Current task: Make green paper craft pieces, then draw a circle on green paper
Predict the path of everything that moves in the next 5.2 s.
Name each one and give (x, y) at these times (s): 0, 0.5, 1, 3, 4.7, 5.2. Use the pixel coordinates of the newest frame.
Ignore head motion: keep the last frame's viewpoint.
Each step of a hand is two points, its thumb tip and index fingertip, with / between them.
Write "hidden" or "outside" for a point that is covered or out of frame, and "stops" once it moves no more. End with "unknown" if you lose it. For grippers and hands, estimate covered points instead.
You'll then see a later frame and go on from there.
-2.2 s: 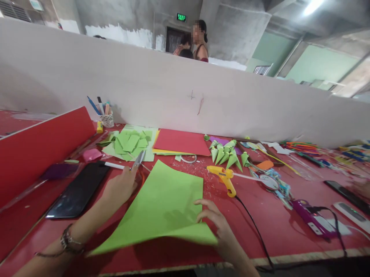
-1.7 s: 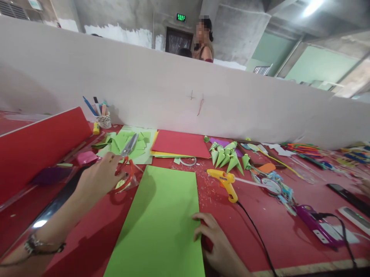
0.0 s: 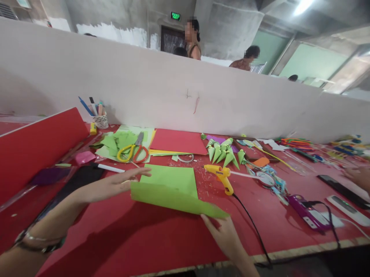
large green paper sheet: (171, 191) (162, 205) (161, 199) (164, 179) (159, 211) (159, 220)
white marker with black tip: (110, 168) (110, 168) (110, 168) (110, 168) (110, 168) (125, 181)
right hand: (203, 216)/(196, 211) (201, 214)/(199, 223) (192, 211)/(189, 202) (228, 182)/(229, 184) (181, 242)/(176, 210) (192, 234)/(187, 214)

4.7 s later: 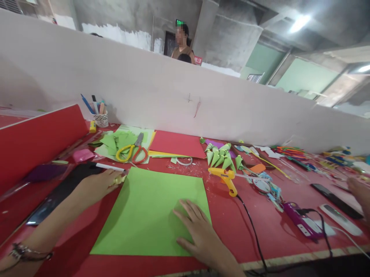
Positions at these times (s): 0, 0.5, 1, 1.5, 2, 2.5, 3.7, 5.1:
large green paper sheet: (157, 213) (158, 222) (159, 223) (159, 223) (159, 223) (160, 225) (159, 211) (157, 217)
white marker with black tip: (108, 167) (124, 181) (146, 200) (178, 228) (187, 227) (216, 215) (195, 202) (161, 203)
right hand: (177, 246)/(174, 213) (189, 238)/(184, 218) (187, 235)/(182, 208) (164, 232)/(157, 217) (188, 227)/(178, 240) (202, 209)/(205, 211) (198, 197)/(185, 201) (168, 206)/(165, 202)

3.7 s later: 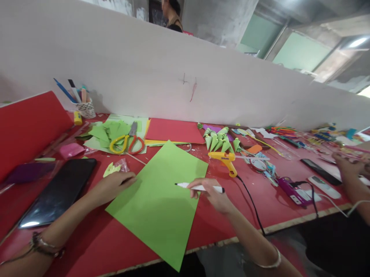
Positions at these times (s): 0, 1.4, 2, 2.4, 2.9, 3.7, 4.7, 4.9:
white marker with black tip: (199, 187) (165, 192) (161, 193) (161, 193) (159, 193) (161, 192) (170, 170) (172, 175)
left hand: (137, 179)/(131, 186) (137, 183)/(131, 188) (135, 183)/(139, 176) (135, 183)/(139, 177) (136, 183)/(140, 177) (134, 184)/(137, 175) stops
right hand: (201, 182)/(188, 187) (171, 193)/(168, 190) (167, 196)/(164, 192) (167, 194)/(160, 194) (163, 194)/(157, 193) (164, 192)/(159, 191) (171, 172)/(168, 169) (175, 177)/(172, 173)

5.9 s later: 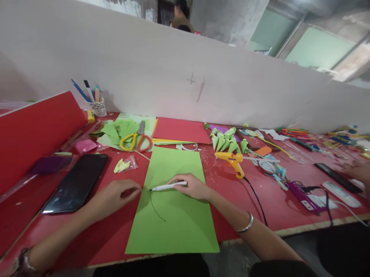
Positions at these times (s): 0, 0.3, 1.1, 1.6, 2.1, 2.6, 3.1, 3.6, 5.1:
large green paper sheet: (174, 199) (173, 198) (176, 192) (184, 203) (185, 203) (185, 203) (185, 203) (185, 203) (182, 193)
white marker with black tip: (169, 186) (168, 186) (177, 174) (186, 193) (178, 187) (179, 195) (179, 192) (180, 180) (205, 193)
left hand: (139, 190)/(141, 191) (145, 167)/(147, 163) (149, 173)/(150, 171) (150, 180)/(158, 168) (155, 193)/(160, 169) (155, 188)/(160, 169) (153, 183)/(160, 169) (154, 183)/(160, 169) (154, 199)/(151, 189)
right hand: (175, 187)/(169, 186) (174, 187)/(168, 187) (181, 176)/(177, 174) (192, 190)/(186, 191) (181, 190)/(177, 187) (182, 195)/(178, 193) (182, 192)/(179, 190) (183, 181)/(181, 179) (211, 202)/(205, 191)

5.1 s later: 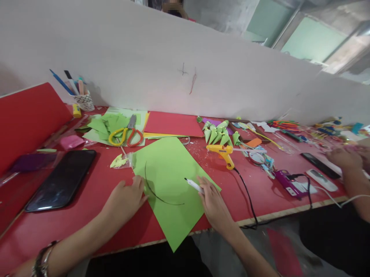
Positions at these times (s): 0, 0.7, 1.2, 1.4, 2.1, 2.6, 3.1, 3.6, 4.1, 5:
large green paper sheet: (173, 186) (173, 186) (169, 158) (167, 163) (159, 179) (177, 188) stops
white marker with black tip: (195, 185) (197, 187) (206, 180) (209, 177) (221, 169) (172, 178) (169, 179) (171, 173) (171, 163) (169, 178)
left hand: (145, 193)/(142, 184) (145, 159)/(138, 153) (134, 134)/(130, 135) unknown
right hand: (201, 193)/(196, 183) (205, 192)/(199, 184) (212, 190)/(208, 181) (213, 186)/(209, 178) (222, 179)/(216, 175) (178, 181)/(175, 179) (173, 180)/(170, 179) (173, 174)/(171, 173) (173, 166)/(171, 165) (174, 177)/(171, 177)

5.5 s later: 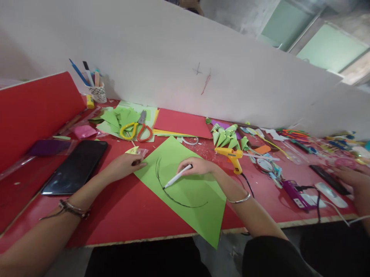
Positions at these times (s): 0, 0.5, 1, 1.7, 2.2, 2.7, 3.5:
large green paper sheet: (184, 185) (184, 185) (184, 185) (183, 181) (169, 166) (170, 170) (168, 172)
white marker with black tip: (177, 176) (176, 175) (177, 171) (196, 159) (204, 177) (192, 176) (174, 167)
left hand: (146, 164)/(136, 167) (146, 164)/(137, 168) (145, 164)/(136, 168) (145, 161)/(135, 165) (130, 172)/(119, 180) (137, 163)/(131, 166) (136, 159)/(126, 161)
right hand: (181, 175)/(177, 174) (181, 174)/(176, 174) (181, 170)/(178, 169) (199, 161)/(197, 159) (207, 180)/(204, 177) (198, 177)/(193, 175) (179, 169)/(175, 168)

